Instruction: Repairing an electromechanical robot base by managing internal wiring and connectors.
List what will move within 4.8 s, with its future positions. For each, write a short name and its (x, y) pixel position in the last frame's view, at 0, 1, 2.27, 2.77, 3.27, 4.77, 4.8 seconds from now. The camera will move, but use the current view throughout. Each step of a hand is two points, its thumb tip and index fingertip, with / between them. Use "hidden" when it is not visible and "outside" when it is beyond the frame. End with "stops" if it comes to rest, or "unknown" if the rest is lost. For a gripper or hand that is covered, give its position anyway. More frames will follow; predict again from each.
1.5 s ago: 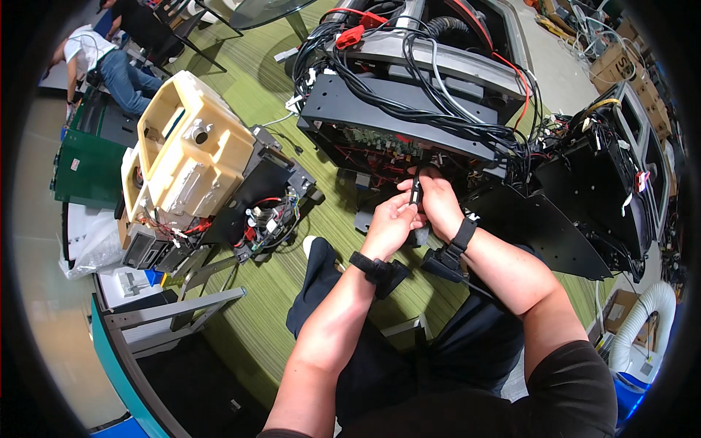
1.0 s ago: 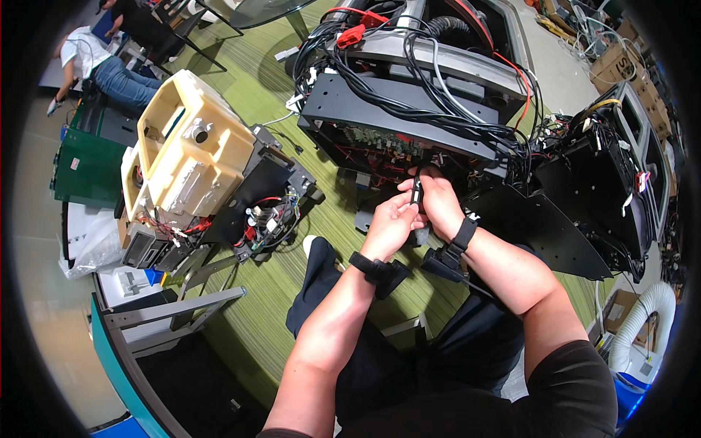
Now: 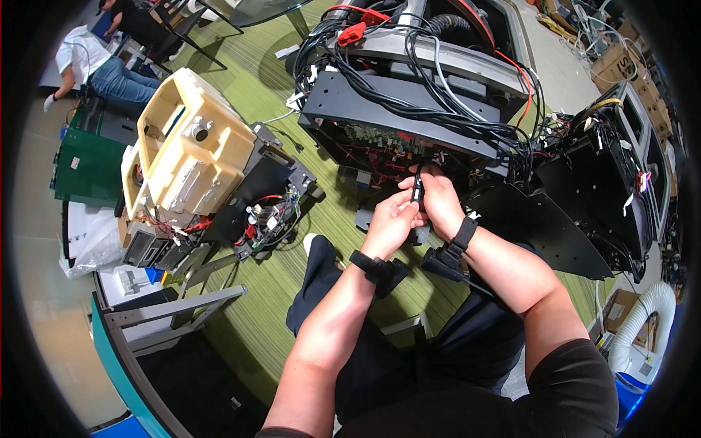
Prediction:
black voltage tester pen: (416, 187) (417, 188) (439, 212) (445, 220) (446, 221) (452, 223) (452, 223)
left hand: (418, 203)/(424, 193) (418, 204)/(424, 193) (432, 235)/(439, 225) (438, 242)/(446, 236) (440, 242)/(449, 236) stops
right hand: (425, 169)/(411, 172) (425, 169)/(413, 171) (528, 348)/(494, 374) (513, 338)/(491, 361) (508, 329)/(491, 361) (508, 332)/(502, 353) (504, 334)/(499, 355)

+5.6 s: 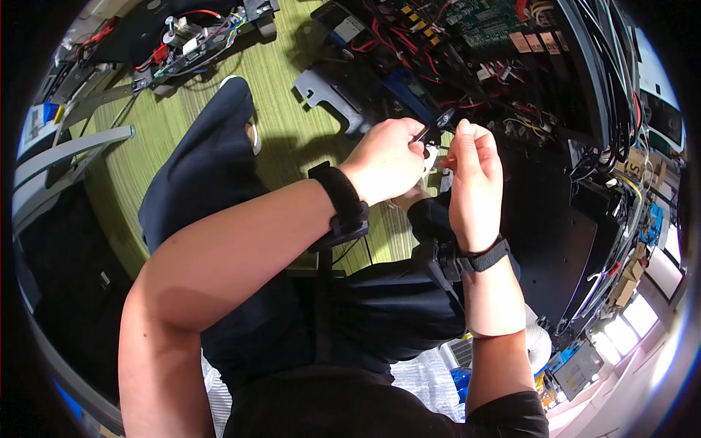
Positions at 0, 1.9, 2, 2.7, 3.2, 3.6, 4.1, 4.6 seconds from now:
black voltage tester pen: (430, 129) (382, 85) (383, 83) (358, 51) (353, 32) (351, 28) stops
left hand: (418, 148)/(427, 146) (375, 112)/(390, 102) (373, 112)/(387, 102) (360, 75)/(374, 71) (354, 58)/(365, 54) (353, 54)/(361, 49) stops
right hand: (466, 125)/(453, 136) (390, 65)/(367, 69) (388, 64)/(365, 69) (403, 55)/(384, 60) (422, 44)/(406, 42) stops

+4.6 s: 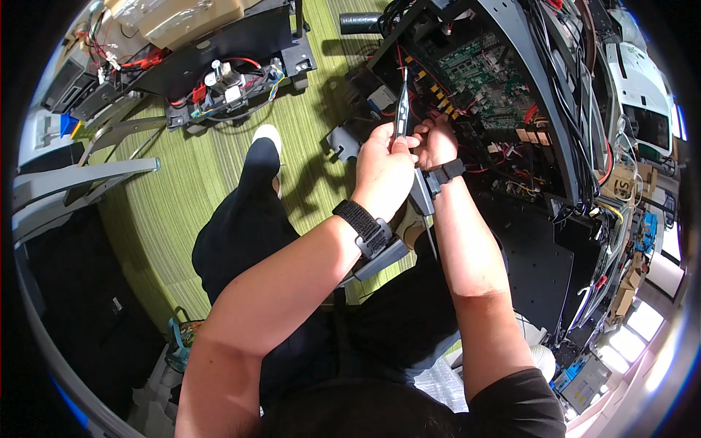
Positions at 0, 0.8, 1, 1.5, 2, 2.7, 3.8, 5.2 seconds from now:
black voltage tester pen: (402, 113) (398, 110) (401, 107) (401, 108) (401, 108) (401, 103) (388, 116) (376, 118)
left hand: (404, 138)/(406, 128) (401, 136)/(404, 126) (402, 134)/(405, 124) (404, 134)/(407, 124) (402, 136)/(405, 126) (402, 130)/(405, 121) (393, 138)/(398, 129) (374, 154)/(383, 148)
right hand: (445, 114)/(433, 114) (440, 113)/(431, 114) (441, 112)/(432, 112) (442, 112)/(434, 112) (442, 112)/(433, 112) (441, 111)/(432, 112) (417, 112)/(401, 116) (376, 119)/(379, 130)

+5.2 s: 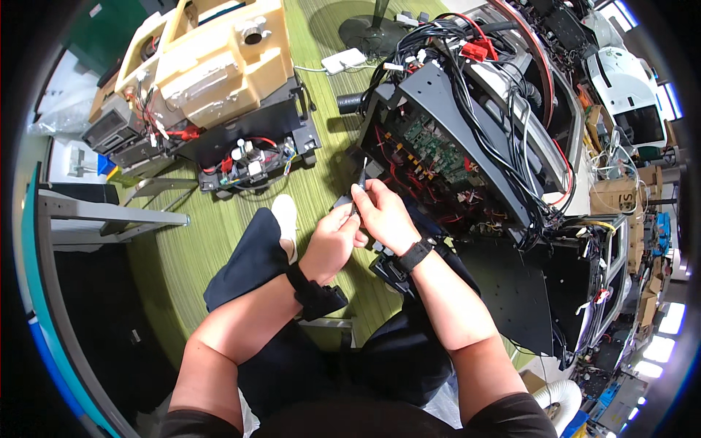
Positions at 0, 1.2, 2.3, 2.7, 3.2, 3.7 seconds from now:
black voltage tester pen: (359, 188) (376, 154) (319, 116) (313, 110) (307, 102) (307, 106)
left hand: (358, 215)/(366, 210) (369, 182)/(376, 171) (331, 131)/(335, 135) (325, 123)/(329, 129) (316, 117)/(322, 124) (316, 119)/(320, 127)
right hand: (357, 189)/(364, 197) (371, 158)/(367, 166) (417, 132)/(431, 99) (430, 134)/(442, 107) (453, 58)/(444, 57) (461, 60)/(453, 54)

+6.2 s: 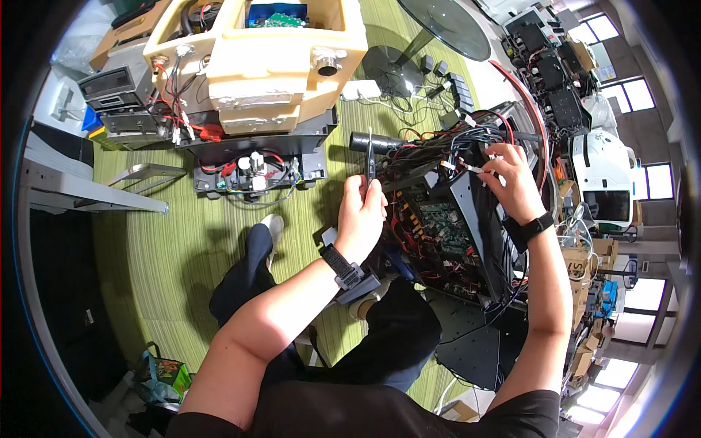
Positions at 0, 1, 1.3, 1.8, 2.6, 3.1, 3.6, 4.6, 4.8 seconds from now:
black voltage tester pen: (370, 168) (376, 169) (377, 169) (392, 173) (366, 197) (378, 209) (379, 212) (390, 213) (390, 214)
left hand: (378, 182)/(378, 188) (382, 186)/(382, 190) (383, 186)/(382, 190) (392, 193)/(397, 197) (388, 208)/(386, 199) (372, 212)/(376, 205) (379, 212)/(392, 218) (389, 217)/(399, 221) (390, 219)/(396, 220)
right hand: (487, 177)/(491, 172) (480, 174)/(478, 161) (481, 181)/(481, 170) (466, 234)/(471, 203) (392, 214)/(398, 192) (408, 215)/(403, 201) (412, 211)/(403, 202) (411, 217)/(409, 205) (412, 217)/(409, 205)

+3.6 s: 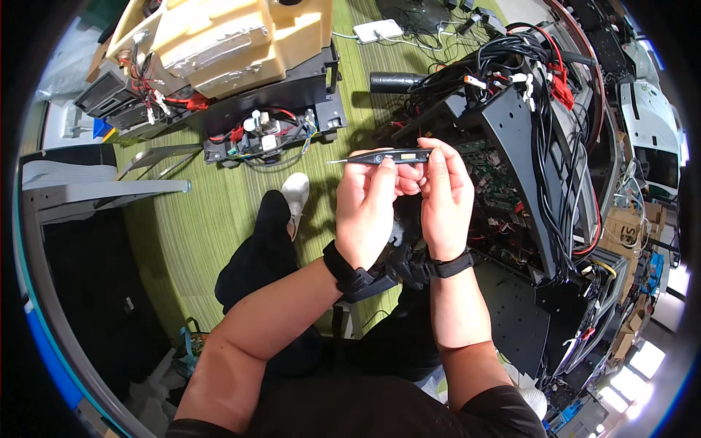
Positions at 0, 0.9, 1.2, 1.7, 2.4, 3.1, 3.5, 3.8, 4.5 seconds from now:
black voltage tester pen: (387, 157) (403, 158) (404, 159) (403, 158) stops
left hand: (385, 156)/(405, 164) (401, 162)/(416, 168) (404, 166)/(412, 167) (399, 160)/(406, 163) (391, 153)/(401, 165) (392, 153)/(403, 165) (393, 154)/(402, 164) (393, 153)/(401, 164) (386, 149)/(398, 161)
right hand: (433, 153)/(421, 141) (434, 162)/(429, 145) (436, 162)/(429, 145) (438, 164)/(431, 145) (439, 160)/(431, 149) (438, 162)/(430, 149) (436, 164)/(431, 149) (437, 166)/(431, 148) (430, 170)/(425, 153)

